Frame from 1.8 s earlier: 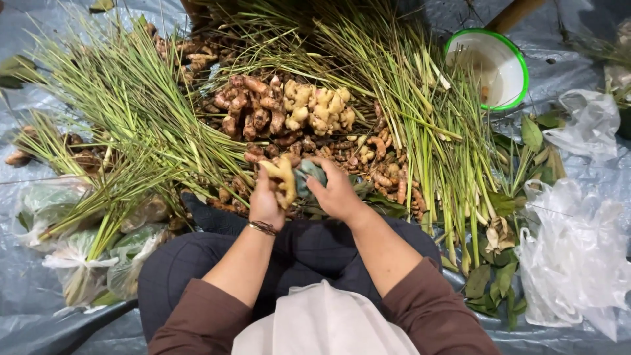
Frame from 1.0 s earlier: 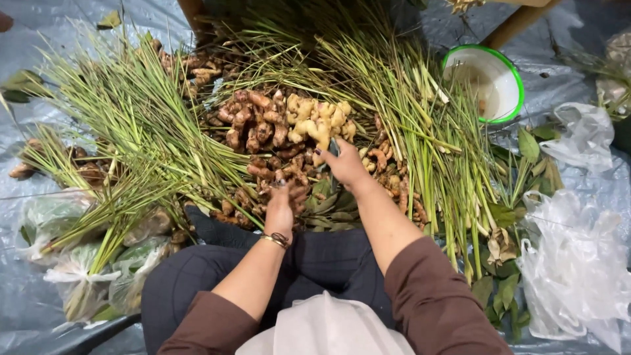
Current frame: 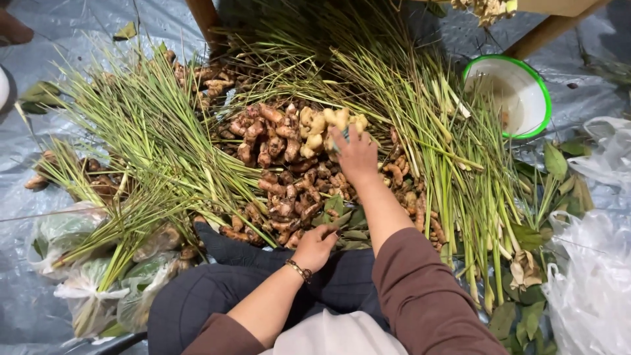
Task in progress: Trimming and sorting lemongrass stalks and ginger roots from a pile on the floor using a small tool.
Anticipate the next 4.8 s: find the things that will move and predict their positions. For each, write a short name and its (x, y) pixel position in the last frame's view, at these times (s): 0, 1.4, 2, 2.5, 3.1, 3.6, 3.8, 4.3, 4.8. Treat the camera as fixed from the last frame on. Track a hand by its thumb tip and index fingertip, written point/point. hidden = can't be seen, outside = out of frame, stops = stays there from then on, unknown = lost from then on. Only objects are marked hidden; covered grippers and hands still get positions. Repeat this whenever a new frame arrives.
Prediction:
grey-green scrubbing cloth: (342, 138) (361, 166) hidden hidden hidden (353, 225) (352, 240) (298, 203) (315, 228)
pale yellow ginger root: (339, 120) (351, 132) stops
reddish knobby ginger root: hidden hidden hidden hidden hidden (330, 205) (331, 230) (299, 225) (298, 232)
left hand: (333, 236)/(335, 230) (315, 209)/(316, 207) (284, 204)/(290, 200) (279, 202)/(281, 196) (290, 204)/(292, 201) (299, 199)/(304, 191) (323, 214)/(339, 207) (277, 196)/(303, 191) (276, 193)/(304, 187)
right hand: (339, 153)/(336, 127) (346, 169)/(351, 155) outside (319, 261)/(295, 250) (313, 195)/(309, 175) (347, 201)/(339, 193) (345, 222)/(342, 199) (309, 224)/(302, 204) (330, 231)/(335, 235)

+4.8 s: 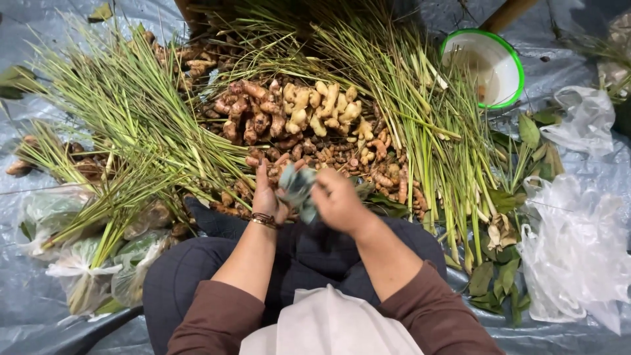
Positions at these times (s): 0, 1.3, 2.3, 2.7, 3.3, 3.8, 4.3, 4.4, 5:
grey-green scrubbing cloth: (298, 187) (302, 181) (310, 178) (327, 159) (294, 177) (310, 175) (312, 165) (291, 174) (319, 160)
reddish knobby ginger root: (283, 197) (287, 188) (295, 188) (309, 183) (294, 193) (298, 184) (297, 183) (299, 183) (308, 183)
left hand: (259, 158)/(288, 154) (287, 167)/(302, 148) (288, 169)/(299, 146) (314, 184)/(311, 199) (284, 172)/(297, 178) (304, 175)/(300, 207) (288, 169)/(307, 182) (295, 179)/(309, 185) (318, 189)/(312, 199)
right hand: (313, 189)/(317, 193) (302, 185)/(303, 173) (306, 178)/(302, 171) (330, 157)/(323, 163) (294, 173)/(303, 175) (310, 161)/(313, 179) (314, 163)/(308, 160) (286, 185)/(291, 165) (324, 154)/(319, 146)

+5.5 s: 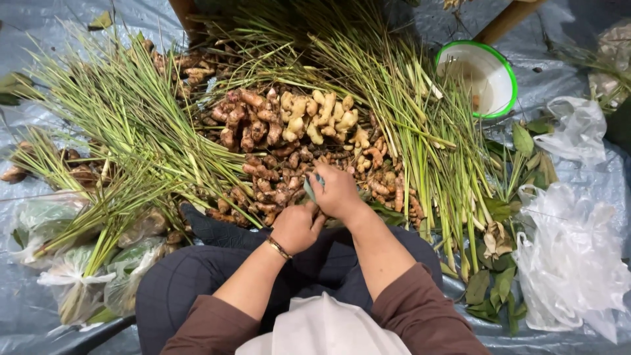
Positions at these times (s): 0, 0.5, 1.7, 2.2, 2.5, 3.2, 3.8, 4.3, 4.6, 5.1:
grey-green scrubbing cloth: (313, 186) (317, 169) (326, 174) (347, 156) (286, 176) (318, 171) (377, 159) (371, 171) (343, 165) (348, 158)
reddish knobby ginger root: (309, 204) (296, 179) (311, 188) (317, 192) (280, 167) (306, 174) (295, 167) (266, 145) (242, 121) (244, 114)
left hand: (323, 221)/(311, 216) (297, 186)/(304, 193) (321, 197)/(309, 168) (319, 202)/(312, 197) (283, 179)/(286, 179) (307, 193)/(306, 187) (290, 186)/(291, 177) (268, 161)/(262, 155) (240, 135)/(234, 126) (235, 137)/(220, 119)
right hand: (308, 176)/(314, 179) (316, 166)/(312, 160) (319, 156)/(322, 167) (353, 134)/(349, 133) (286, 178)/(284, 158) (321, 156)/(312, 162) (390, 133)/(380, 139) (377, 153)/(372, 152) (337, 158)/(333, 156) (341, 148)/(338, 146)

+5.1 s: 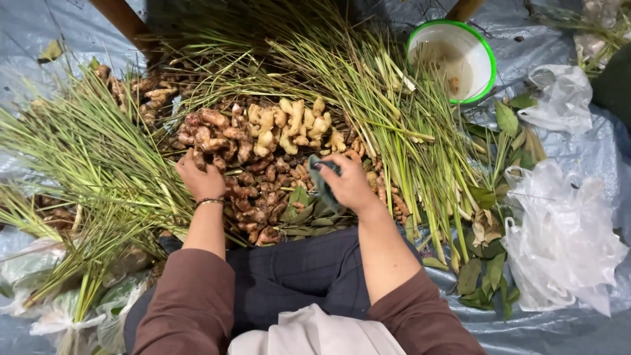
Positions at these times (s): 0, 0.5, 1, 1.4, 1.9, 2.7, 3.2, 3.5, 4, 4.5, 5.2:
grey-green scrubbing cloth: (322, 177) (414, 165) (380, 177) (363, 190) (355, 220) (422, 264) (353, 256) (350, 237) (336, 203) (328, 202) (294, 223)
reddish knobby ginger root: (210, 144) (214, 157) stops
reddish-brown ginger root: hidden hidden hidden hidden hidden hidden hidden hidden (267, 203) (267, 214) (274, 227)
left hand: (209, 164)/(191, 148) (300, 241)/(295, 231) (297, 284)/(293, 266) (289, 284)/(284, 265) (291, 246)/(277, 243) (309, 298)/(290, 300) (279, 303)/(260, 305) (288, 304)/(274, 298) (267, 213)/(261, 206) (269, 235)/(258, 220) (285, 227)/(292, 231)
right hand: (314, 169)/(311, 166) (435, 149)/(459, 132) (394, 165)/(411, 143) (369, 179)/(373, 158) (355, 216)/(354, 192) (417, 258)/(417, 237) (349, 249)/(345, 225) (348, 229)/(346, 208) (333, 192)/(332, 181) (322, 195)/(323, 182) (290, 214)/(283, 201)

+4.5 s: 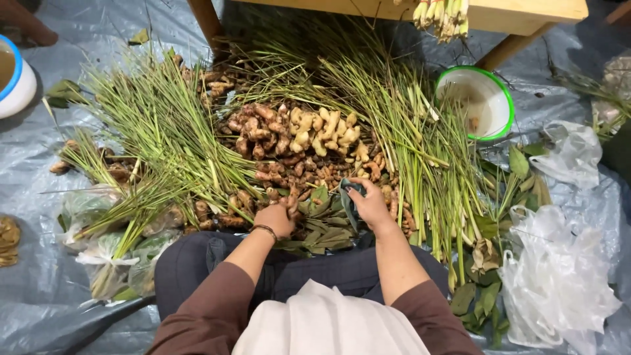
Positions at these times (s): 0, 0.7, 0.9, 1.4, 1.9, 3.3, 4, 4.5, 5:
grey-green scrubbing cloth: (350, 197) (318, 209) (346, 194) (317, 210) (321, 203) (311, 219) (334, 199) (307, 221) (305, 223)
reddish-brown ginger root: (292, 202) (296, 214) (305, 209) (307, 221) (307, 210) (299, 220) (303, 215) (295, 215) (298, 216)
left hand: (290, 220)/(283, 206) (306, 215)/(310, 222) (300, 210)/(306, 219) (306, 215)/(309, 232) (303, 201)/(306, 224) (311, 225)/(313, 247) (294, 209)/(304, 231) (300, 211)/(305, 235) (295, 215)/(303, 220)
right hand: (346, 190)/(349, 179) (316, 199)/(311, 189) (339, 195)/(335, 188) (319, 203)/(319, 215) (318, 204)/(314, 191) (305, 220)/(311, 214) (335, 194)/(336, 178) (309, 209)/(313, 214) (310, 214)/(304, 198)

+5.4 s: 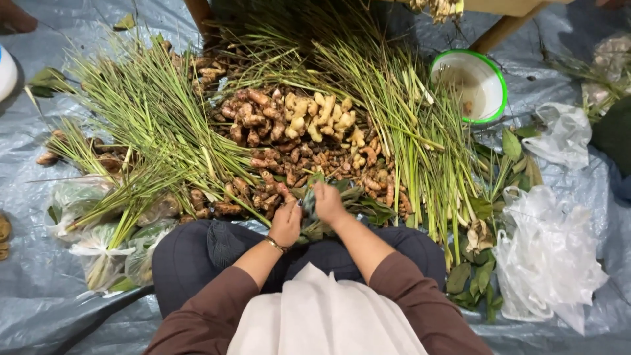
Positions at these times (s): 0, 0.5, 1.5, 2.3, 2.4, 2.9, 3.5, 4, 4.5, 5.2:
grey-green scrubbing cloth: (309, 202) (292, 200) (289, 190) (303, 204) (300, 212) (289, 204) (306, 208) (294, 204) (275, 144) (271, 146)
reddish-brown ginger root: (290, 198) (287, 193) hidden (294, 190) (297, 194) (292, 185) (297, 188) (295, 174) (282, 112) (265, 102)
left hand: (297, 204)/(301, 214) (288, 200)/(294, 204) (287, 200)/(292, 204) (292, 194)/(301, 197) (294, 195)/(304, 204) (286, 188)/(295, 195) (298, 195)/(296, 187) (226, 170)/(226, 154) (225, 166)/(232, 164) (227, 170)/(234, 169)
right hand: (315, 183)/(312, 194) (296, 210)/(292, 191) (295, 205)/(291, 189) (292, 206)/(300, 207) (295, 209)/(304, 217) (292, 207)/(292, 196) (300, 214)/(306, 192) (292, 190)/(295, 190) (275, 124)/(286, 117) (261, 117)/(276, 102)

